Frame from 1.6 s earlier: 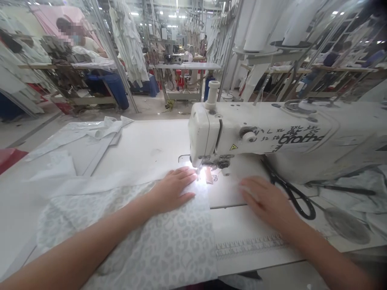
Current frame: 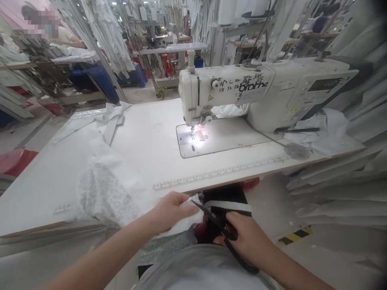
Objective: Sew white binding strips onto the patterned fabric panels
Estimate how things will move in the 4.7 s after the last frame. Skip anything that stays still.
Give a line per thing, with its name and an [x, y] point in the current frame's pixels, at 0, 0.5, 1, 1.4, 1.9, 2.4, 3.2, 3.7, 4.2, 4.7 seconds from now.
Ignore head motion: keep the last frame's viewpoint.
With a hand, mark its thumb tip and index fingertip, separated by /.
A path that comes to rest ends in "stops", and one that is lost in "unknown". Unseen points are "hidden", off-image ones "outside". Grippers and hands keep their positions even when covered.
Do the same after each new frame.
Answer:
black scissors: [222, 226] [229, 226] [217, 225] [223, 210] [241, 136] stops
leopard-print fabric panel: [115, 196] [122, 188] [123, 190] [124, 191] [115, 183] [115, 180] [122, 183] [133, 191] hidden hidden
left hand: [201, 207]/[196, 217] [192, 187]/[188, 196] unknown
right hand: [220, 235]/[232, 234] [226, 234]/[236, 233] [213, 232]/[223, 229] [217, 218]/[228, 219] [207, 180]/[194, 170] [202, 168]/[200, 165] [201, 183]/[205, 198] [210, 221]/[200, 219] [222, 236]/[220, 242] [169, 210]/[171, 211]

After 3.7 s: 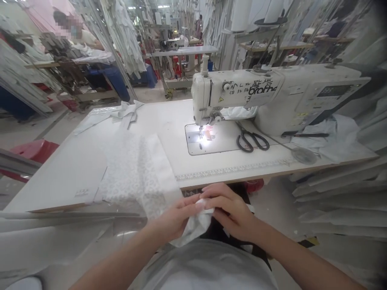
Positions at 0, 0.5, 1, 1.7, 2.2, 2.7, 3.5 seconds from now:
leopard-print fabric panel: [173, 233] [173, 233] [174, 235] [165, 179] [167, 193] [177, 173] [179, 179]
white binding strip: [235, 206] [235, 206] [235, 206] [235, 206] [235, 206] [223, 199] [198, 162]
left hand: [204, 207]/[210, 212] [134, 236]/[138, 232] [168, 199]/[168, 194] [157, 134]/[154, 119] [186, 170]/[189, 164] [195, 156]/[198, 149] [172, 149]/[175, 134]
right hand: [216, 209]/[207, 206] [224, 231]/[221, 235] [174, 203]/[176, 204] [193, 211]/[192, 223] [197, 202]/[194, 190] [232, 200]/[227, 196] [222, 199]/[230, 205]

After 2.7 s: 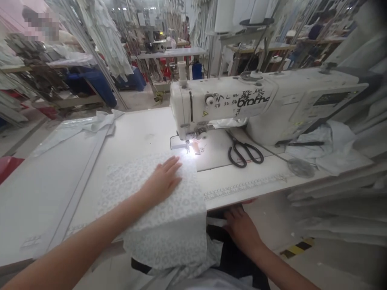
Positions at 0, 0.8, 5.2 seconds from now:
leopard-print fabric panel: [160, 205] [151, 241] [146, 187]
white binding strip: [218, 222] [180, 204] [190, 189]
left hand: [181, 181]/[185, 170] [137, 201]/[148, 167] [184, 158]/[190, 157]
right hand: [228, 225]/[222, 220] [214, 251]/[225, 258] unknown

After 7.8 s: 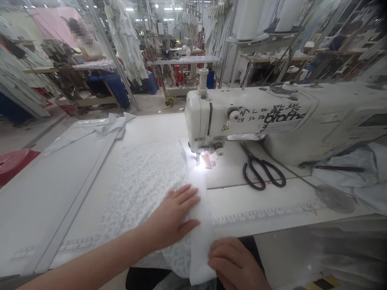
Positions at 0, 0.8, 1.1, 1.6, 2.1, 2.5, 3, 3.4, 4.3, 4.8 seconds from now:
leopard-print fabric panel: [148, 205] [150, 193] [153, 188] [157, 189] [159, 189] [160, 191] [162, 193] [162, 193] [157, 191] [152, 179]
white binding strip: [200, 217] [197, 201] [198, 198] [202, 203] [205, 205] [205, 204] [207, 205] [207, 205] [204, 208] [197, 189]
left hand: [196, 222]/[201, 200] [192, 169]/[192, 160] [192, 171]/[193, 157] [196, 264]/[209, 256] [207, 277]/[218, 281] [209, 277]/[222, 278] [213, 282]/[225, 284] [216, 284]/[225, 284] [191, 215]/[196, 197] [191, 205]/[195, 187]
right hand: [214, 265]/[209, 270] [208, 189]/[201, 194] [213, 191]/[201, 187] [212, 264]/[208, 263] [222, 264]/[223, 253] [217, 276]/[219, 283] [222, 281]/[220, 285] [232, 289]/[224, 289] [229, 281]/outside [216, 240]/[207, 250]

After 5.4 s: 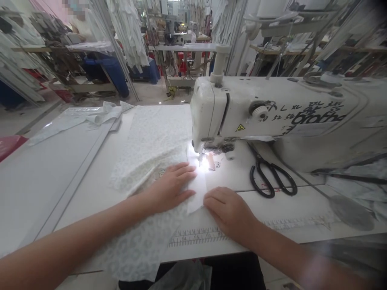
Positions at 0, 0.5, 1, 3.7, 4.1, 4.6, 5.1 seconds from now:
leopard-print fabric panel: [151, 173] [152, 160] [154, 157] [89, 184] [81, 183] [108, 161] [115, 159]
white binding strip: [197, 176] [191, 156] [191, 149] [90, 213] [77, 218] [103, 191] [123, 176]
left hand: [194, 191]/[198, 176] [192, 168]/[195, 157] [195, 183]/[206, 177] [23, 182]/[31, 181] [172, 177]/[174, 160] [177, 163]/[180, 149] [193, 176]/[201, 169]
right hand: [212, 202]/[205, 211] [205, 174]/[202, 180] [207, 178]/[201, 180] [108, 242]/[136, 189] [191, 217]/[192, 188] [206, 193]/[200, 177] [206, 195]/[202, 174]

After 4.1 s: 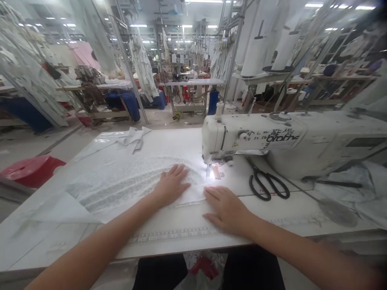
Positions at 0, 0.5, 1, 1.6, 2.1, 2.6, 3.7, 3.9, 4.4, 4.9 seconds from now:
black scissors: [264, 178] [264, 178] [264, 178] [264, 178] [264, 178] [264, 178] [265, 180] [263, 193] [215, 229] [248, 247]
leopard-print fabric panel: [127, 184] [145, 168] [150, 167] [151, 164] [153, 167] [149, 169] [128, 168] [129, 170] [116, 203] [122, 210]
white binding strip: [124, 209] [142, 190] [155, 180] [158, 176] [156, 177] [153, 180] [131, 186] [129, 188] [110, 230] [111, 240]
left hand: [188, 183]/[189, 170] [191, 172]/[192, 161] [205, 182]/[210, 176] [204, 179]/[210, 174] [206, 179]/[212, 178] [204, 179]/[211, 179] [206, 165]/[207, 163] [203, 168]/[198, 170] [191, 214]/[189, 216] [200, 230]/[203, 222]
right hand: [205, 213]/[204, 190] [215, 194]/[210, 182] [216, 196]/[212, 180] [214, 195]/[211, 177] [215, 195]/[212, 177] [217, 195]/[213, 180] [270, 191]/[273, 188] [263, 201]/[270, 203] [221, 258]/[222, 237] [243, 267]/[260, 271]

